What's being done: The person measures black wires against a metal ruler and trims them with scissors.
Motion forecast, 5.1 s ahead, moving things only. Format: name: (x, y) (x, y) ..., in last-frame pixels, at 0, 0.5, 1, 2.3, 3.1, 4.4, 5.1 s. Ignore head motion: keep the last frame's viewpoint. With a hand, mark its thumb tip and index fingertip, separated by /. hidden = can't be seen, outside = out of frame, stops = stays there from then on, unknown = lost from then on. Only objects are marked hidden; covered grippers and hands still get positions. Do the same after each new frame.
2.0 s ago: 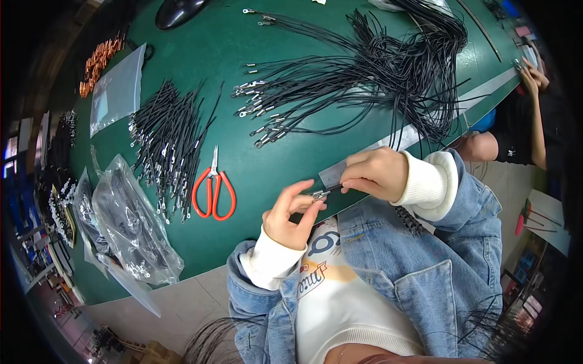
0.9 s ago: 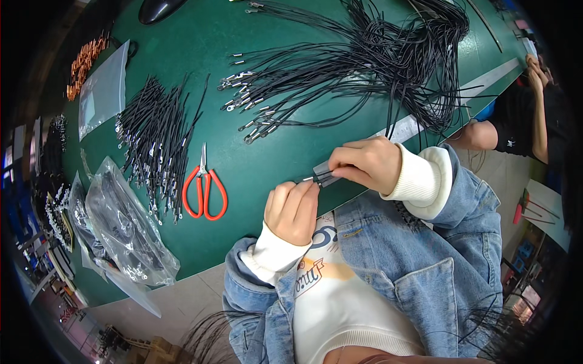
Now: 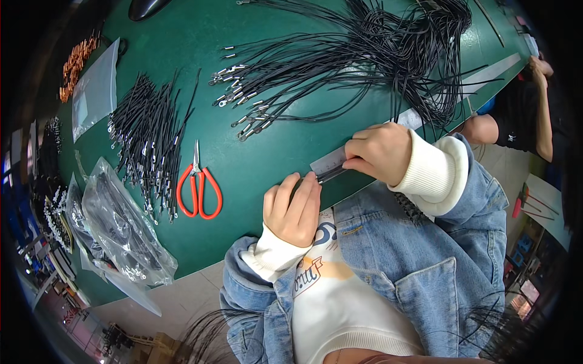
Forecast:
small bunch of black wires with ring terminals: (331, 174) (331, 174) (330, 173) (332, 173) (344, 167) (355, 160) (355, 160)
right hand: (349, 168)/(357, 157) (350, 168)/(355, 159) (350, 165)/(354, 157) (355, 161)/(361, 158) (372, 158)/(377, 151) (393, 141)/(403, 142) (395, 139)/(400, 140)

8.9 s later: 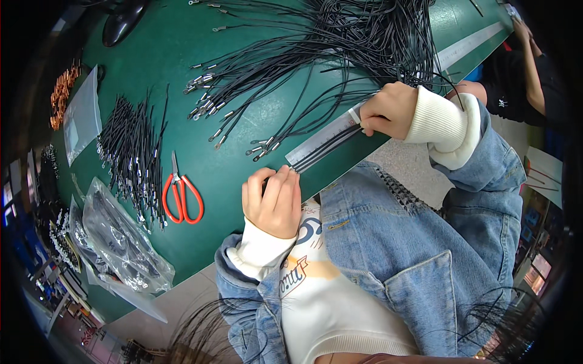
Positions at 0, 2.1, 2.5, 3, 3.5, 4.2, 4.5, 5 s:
red-handled scissors: (180, 191) (180, 191) (180, 191) (180, 191) (184, 191) (225, 224) (314, 176) (326, 160)
small bunch of black wires with ring terminals: (326, 148) (328, 149) (330, 150) (328, 150) (315, 151) (268, 110) (265, 125) (270, 130)
right hand: (367, 123)/(374, 128) (375, 119)/(377, 123) (372, 119)/(376, 121) (371, 126)/(378, 131) (360, 119)/(371, 127) (322, 97)/(332, 109) (322, 106)/(328, 116) (322, 116)/(326, 119)

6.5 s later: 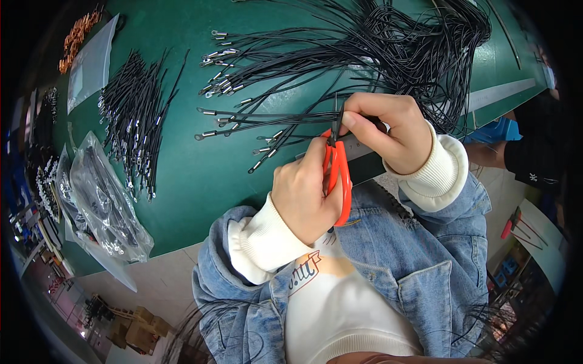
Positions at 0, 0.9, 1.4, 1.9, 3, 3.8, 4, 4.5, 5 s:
red-handled scissors: (337, 164) (332, 171) (329, 176) (319, 228) (266, 110) (223, 104) (201, 135) (199, 175) (200, 181)
small bunch of black wires with ring terminals: (282, 119) (307, 129) (335, 132) (340, 140) (322, 116) (349, 123) (351, 121) (346, 117) (344, 116)
short black wire with ring terminal: hidden hidden (282, 129) (282, 129) (316, 95) (228, 96) (217, 114) (161, 145) (161, 145)
left hand: (335, 168)/(331, 149) (330, 168)/(326, 163) (335, 174)/(336, 174) (330, 229)/(332, 209) (258, 116)/(259, 102) (220, 110)/(210, 97) (203, 138)/(193, 130) (204, 175)/(193, 168) (212, 180)/(206, 165)
right hand: (345, 120)/(344, 125) (339, 128)/(342, 132) (336, 131)/(339, 136) (344, 141)/(345, 144) (326, 122)/(325, 130) (352, 121)/(350, 126) (356, 118)/(355, 124) (350, 112)/(351, 119) (348, 110)/(349, 117)

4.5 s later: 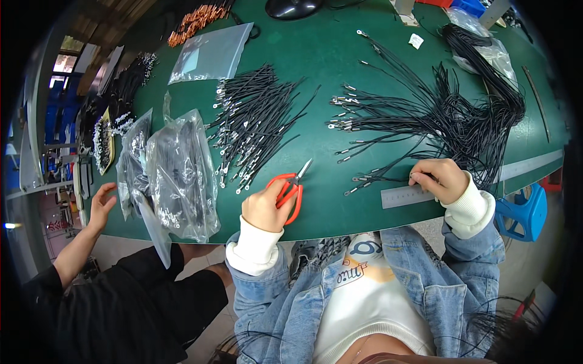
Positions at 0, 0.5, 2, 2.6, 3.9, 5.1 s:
red-handled scissors: (290, 191) (295, 195) (254, 173) (249, 181) (295, 174) (295, 174)
small bunch of black wires with ring terminals: (412, 179) (411, 178) (433, 172) (433, 137) hidden hidden
left hand: (292, 193)/(285, 185) (303, 198)/(301, 185) (263, 172)/(250, 166) (257, 180)/(249, 172) (355, 203)/(353, 193) (379, 205)/(386, 196)
right hand: (416, 176)/(415, 181) (415, 175)/(413, 180) (429, 179)/(431, 172) (435, 143)/(429, 145) (399, 189)/(400, 177) (405, 196)/(404, 194)

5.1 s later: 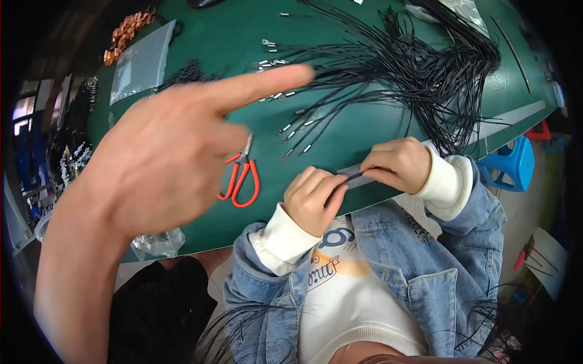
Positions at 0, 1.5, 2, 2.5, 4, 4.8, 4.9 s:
small bunch of black wires with ring terminals: (353, 177) (354, 184) (352, 183) (350, 183) (362, 182) (372, 179) (372, 179)
left hand: (341, 188)/(345, 177) (331, 194)/(337, 186) stops
right hand: (369, 174)/(368, 171) (373, 182)/(375, 179) (371, 184)/(378, 177) (366, 180)/(369, 175) (390, 178)/(396, 172) (409, 169)/(414, 167) (409, 169)/(414, 167)

